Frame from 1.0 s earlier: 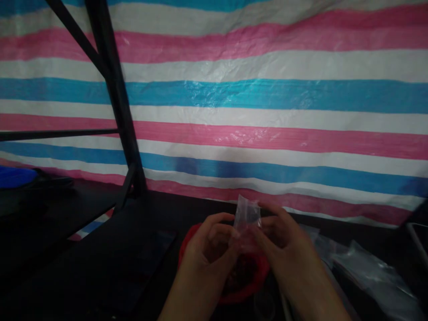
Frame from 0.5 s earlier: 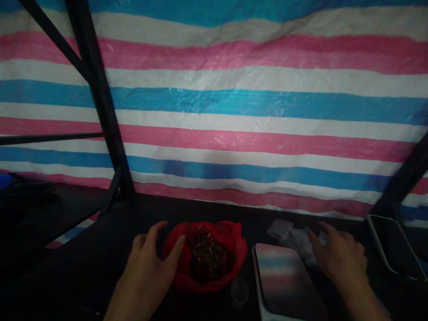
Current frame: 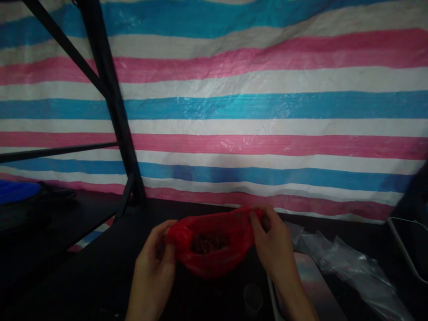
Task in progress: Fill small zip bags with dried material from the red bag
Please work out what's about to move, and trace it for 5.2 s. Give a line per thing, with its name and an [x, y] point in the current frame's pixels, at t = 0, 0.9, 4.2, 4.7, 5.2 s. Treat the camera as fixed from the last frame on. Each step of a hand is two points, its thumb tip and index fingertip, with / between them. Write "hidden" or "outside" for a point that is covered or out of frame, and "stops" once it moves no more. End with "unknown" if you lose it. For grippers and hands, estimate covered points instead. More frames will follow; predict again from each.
red plastic bag of dried material: [211, 243] [214, 248] [221, 246] stops
small clear plastic cup: [252, 299] [252, 299] [252, 299] [252, 299] [229, 248]
left hand: [178, 234]/[176, 224] [177, 250]/[187, 227] unknown
right hand: [252, 213]/[243, 211] [249, 248]/[228, 216] unknown

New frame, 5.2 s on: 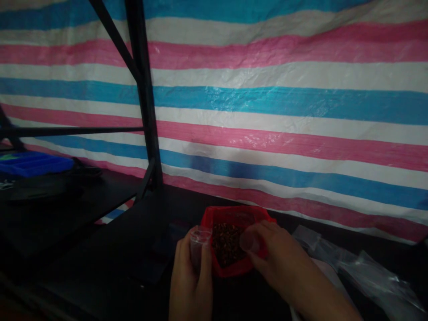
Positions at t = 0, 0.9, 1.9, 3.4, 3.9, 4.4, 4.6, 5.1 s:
small clear zip bag: hidden [197, 244] [220, 243] [228, 248] [201, 240] [194, 239] [200, 240] [224, 243]
small clear plastic cup: [249, 243] hidden hidden hidden hidden [220, 236] [230, 231] [235, 233]
right hand: [256, 249]/[244, 245] [236, 246]/[223, 237] unknown

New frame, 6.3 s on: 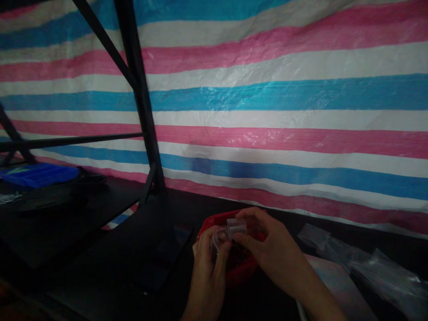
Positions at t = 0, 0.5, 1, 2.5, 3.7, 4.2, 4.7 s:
small clear zip bag: [220, 243] [216, 241] [240, 254] [231, 254] outside stops
small clear plastic cup: [236, 228] [240, 234] [259, 226] [281, 240] stops
left hand: [224, 238]/[222, 229] [224, 237]/[213, 225] [231, 227]/[242, 228] [236, 236]/[242, 234] outside unknown
right hand: [236, 235]/[232, 218] [241, 239]/[238, 232] [260, 228]/[247, 217] [310, 228]/[307, 215] outside/[360, 303] outside/[364, 309] outside/[362, 311]

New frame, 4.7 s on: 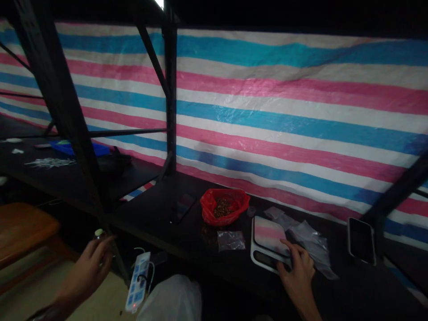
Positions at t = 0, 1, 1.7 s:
left hand: [122, 234]/[127, 226] [153, 189]/[146, 188] [151, 196]/[147, 198]

